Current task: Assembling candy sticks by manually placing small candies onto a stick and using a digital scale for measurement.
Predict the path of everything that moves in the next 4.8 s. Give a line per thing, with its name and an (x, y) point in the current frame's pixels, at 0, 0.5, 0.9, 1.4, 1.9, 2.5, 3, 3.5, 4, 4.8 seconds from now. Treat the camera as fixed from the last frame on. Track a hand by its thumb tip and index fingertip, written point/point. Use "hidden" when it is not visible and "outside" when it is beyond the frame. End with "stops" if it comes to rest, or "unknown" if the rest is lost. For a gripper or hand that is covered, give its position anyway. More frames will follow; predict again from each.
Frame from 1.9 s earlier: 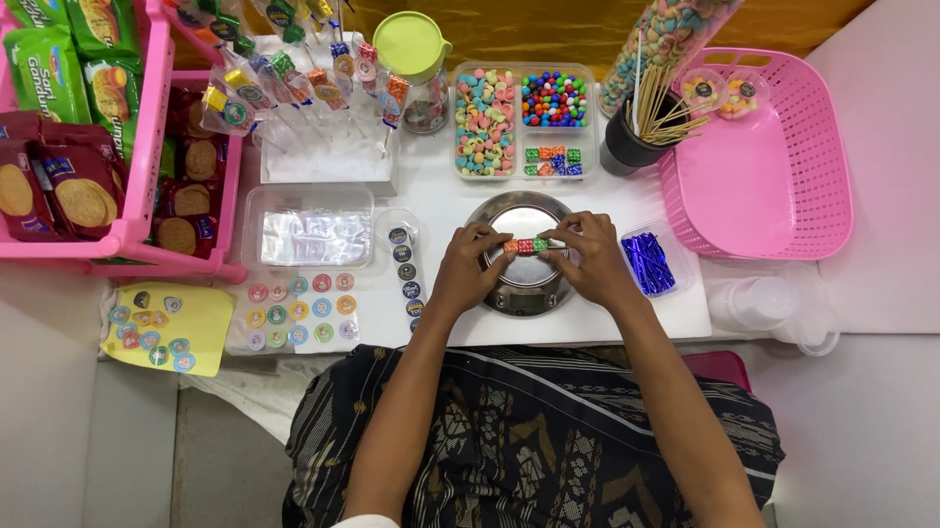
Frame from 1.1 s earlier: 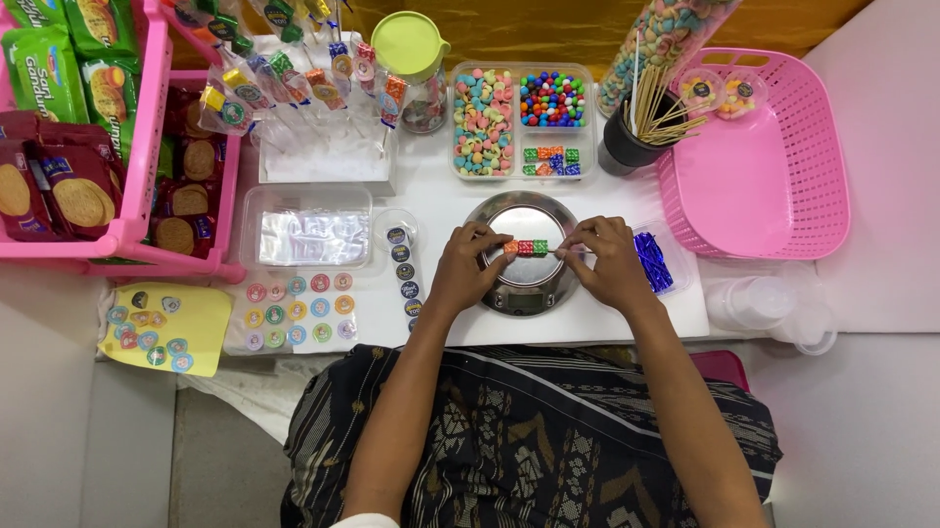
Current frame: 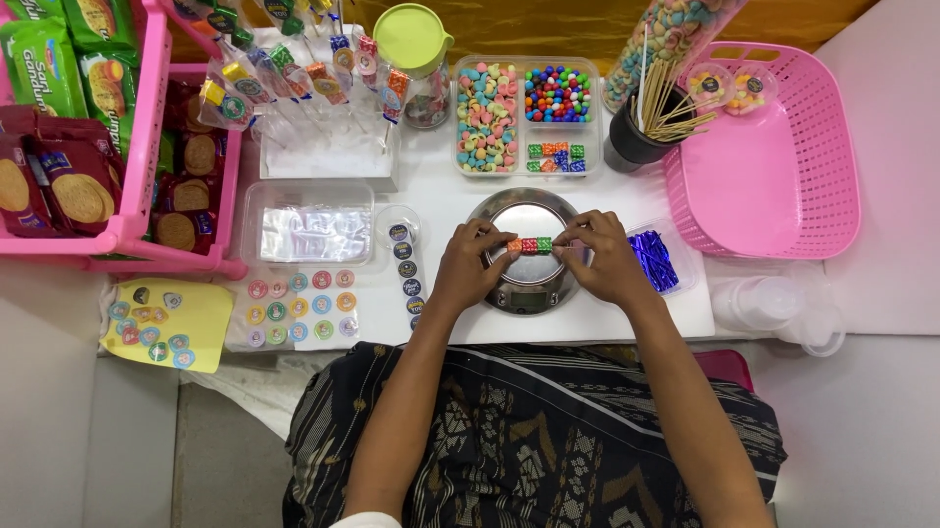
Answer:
left hand: (514, 257)/(515, 239) (513, 257)/(514, 240) (514, 256)/(514, 239) (513, 257)/(513, 240) (511, 257)/(513, 235) (510, 252)/(501, 223) (512, 252)/(506, 220) (512, 254)/(507, 222) (509, 257)/(491, 213) (311, 223)/(290, 224)
right hand: (557, 252)/(560, 246) (548, 258)/(549, 241) (552, 259)/(557, 236) (553, 248)/(553, 243) (558, 246)/(560, 231) (565, 259)/(568, 250) (555, 267)/(581, 239) (560, 262)/(589, 259) stops

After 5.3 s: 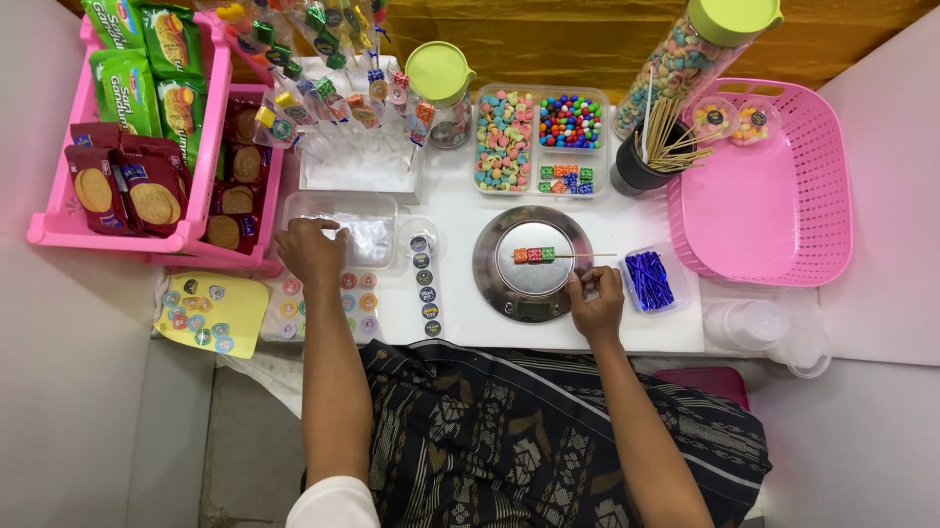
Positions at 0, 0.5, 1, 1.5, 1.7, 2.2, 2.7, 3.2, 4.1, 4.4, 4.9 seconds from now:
small clear plastic bag: hidden (340, 231) (312, 216) (457, 225) (490, 242) (494, 225) (504, 228) (514, 264) stops
left hand: (340, 236)/(335, 231) (336, 226)/(330, 221) (305, 210)/(299, 198) (467, 215)/(460, 226) (500, 240)/(489, 251) (503, 243)/(491, 257) (525, 259)/(515, 255) (502, 246)/(506, 230) (489, 240)/(491, 255) (483, 238)/(492, 238) (497, 239)/(504, 241)
right hand: (570, 272)/(584, 281) (579, 269)/(588, 279) (580, 268)/(588, 278) (583, 270)/(592, 279) (573, 275)/(589, 284) (548, 283)/(576, 285) (536, 254)/(559, 250) (525, 266)/(555, 280) (514, 276)/(517, 273) (518, 274)/(530, 259) (524, 270)/(525, 263)

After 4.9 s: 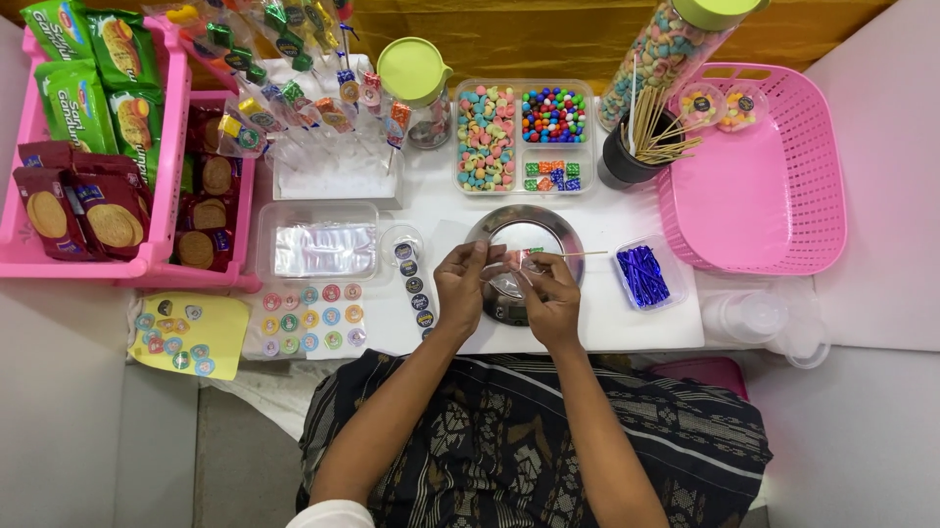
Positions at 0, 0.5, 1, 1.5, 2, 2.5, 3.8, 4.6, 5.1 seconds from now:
small clear plastic bag: (499, 264) (475, 250) (471, 264) (471, 263) (468, 260) (469, 250) (463, 248) (468, 245) (470, 251)
left hand: (481, 242)/(488, 243) (478, 244)/(488, 252) (449, 237)/(467, 236) (485, 243)/(486, 238) (467, 236)/(460, 231) (485, 248)/(475, 217) (480, 241)/(473, 224) (489, 235)/(481, 237) (481, 233)/(470, 228)
right hand: (510, 274)/(510, 267) (503, 284)/(498, 270) (494, 290)/(490, 275) (481, 287)/(484, 264) (487, 284)/(486, 272) (485, 281)/(486, 268) (488, 281)/(490, 263) (489, 278)/(497, 259) (494, 280)/(497, 274)

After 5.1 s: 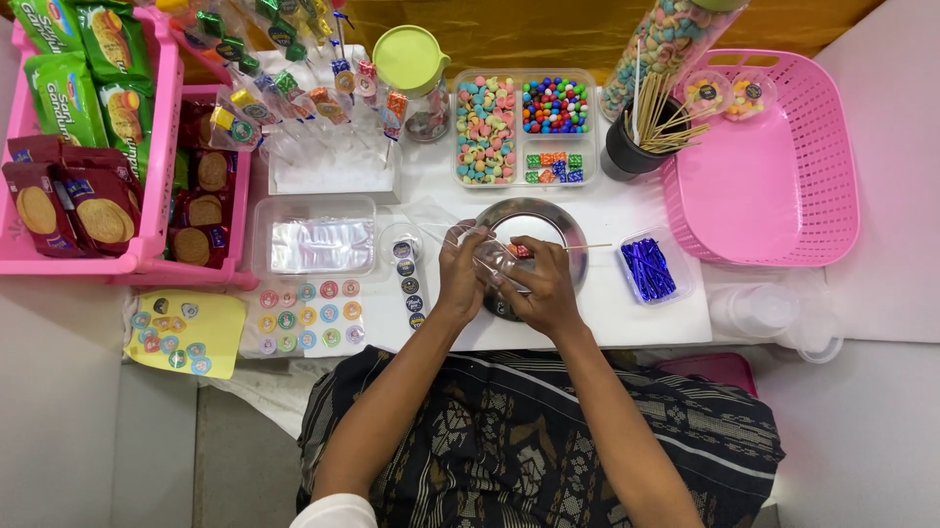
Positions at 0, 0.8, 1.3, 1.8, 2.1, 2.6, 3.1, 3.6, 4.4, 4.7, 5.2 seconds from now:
wooden skewer with orange, red and green dice candies: (532, 249) (534, 249) (531, 251) (527, 249) (522, 246) (518, 239) (510, 246) (513, 251) (515, 251) (518, 249) (517, 243)
small clear plastic bag: (470, 246) (448, 241) (449, 238) (453, 240) (461, 231) (484, 232) (502, 242) (502, 242) (507, 245) stops
left hand: (482, 228)/(471, 224) (453, 218)/(443, 213) (465, 219)/(451, 204) (464, 218)/(450, 204) (483, 221)/(467, 200) (505, 228)/(497, 214) (530, 241)/(524, 231) (510, 235)/(499, 211) (499, 228)/(515, 212) (507, 235)/(518, 215) (536, 245)/(544, 238)
right hand: (495, 276)/(498, 270) (532, 260)/(533, 229) (530, 262)/(533, 243) (525, 259)/(529, 241) (521, 258)/(524, 238) (529, 259)/(527, 237) (527, 260)/(530, 255) (526, 267)/(528, 255) (525, 266)/(529, 261) stops

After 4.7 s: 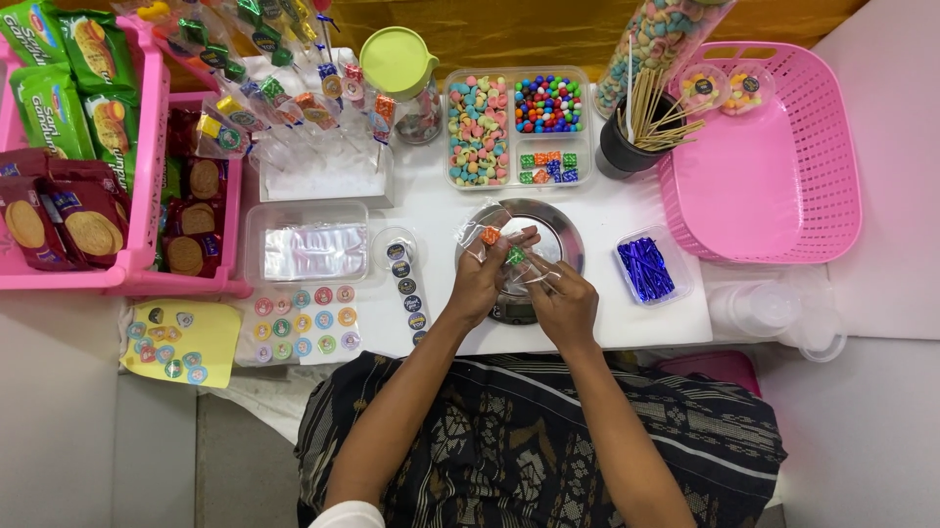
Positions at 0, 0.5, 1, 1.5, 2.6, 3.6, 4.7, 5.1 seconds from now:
wooden skewer with orange, red and green dice candies: (511, 252) (510, 247) (509, 245) (491, 238) (499, 244) stops
left hand: (500, 238)/(511, 218) (530, 248)/(538, 241) (529, 252)/(535, 243) (504, 232)/(517, 230) (511, 242)/(511, 232) (514, 242)/(517, 234) (514, 244)/(508, 221) (510, 241)/(505, 224)
right hand: (520, 268)/(524, 259) (524, 269)/(531, 262) (523, 271)/(528, 266) (563, 276)/(532, 283) (508, 277)/(518, 267) (518, 256)/(531, 246) (528, 255)/(530, 251) (520, 265)/(520, 255)

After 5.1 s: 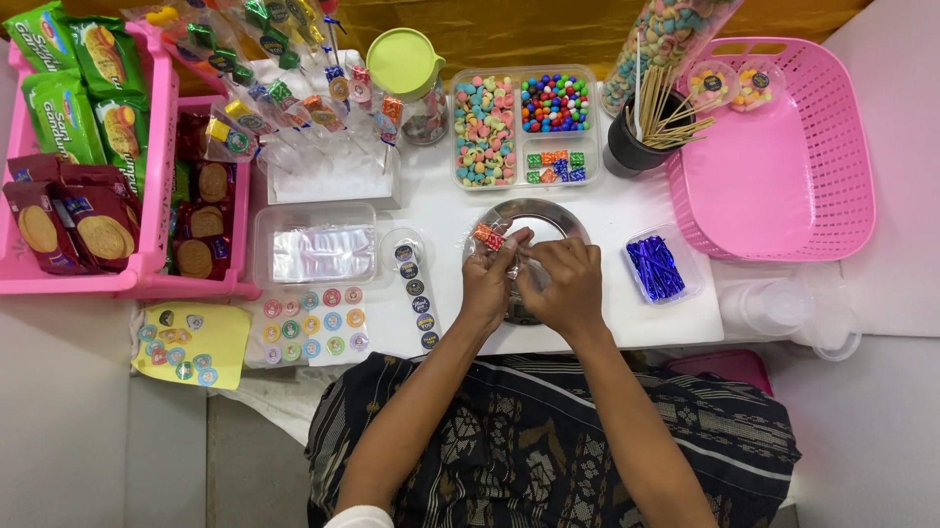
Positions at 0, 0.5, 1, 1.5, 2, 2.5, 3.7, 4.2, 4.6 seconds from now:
wooden skewer with orange, red and green dice candies: (501, 245) (501, 246) (507, 249) (512, 252) (533, 241) (527, 255) (526, 251) (521, 250) (514, 244)
small clear plastic bag: (498, 243) (497, 245) (502, 246) (507, 249) (529, 237) (524, 252) (524, 253) (522, 258) (515, 250)
left hand: (513, 243)/(509, 226) (512, 244)/(508, 227) (517, 247)/(519, 229) (528, 255)/(525, 233) (533, 266)/(532, 255) (531, 279)/(533, 275) (536, 271)/(539, 270) (532, 268)/(529, 270) (526, 261)/(525, 260)
right hand: (523, 266)/(523, 256) (517, 264)/(521, 263) (522, 268)/(525, 264) (522, 271)/(529, 270) (538, 265)/(543, 262) (534, 274)/(538, 278) (540, 277)/(533, 269) (551, 287)/(549, 265) (661, 279)/(659, 269)

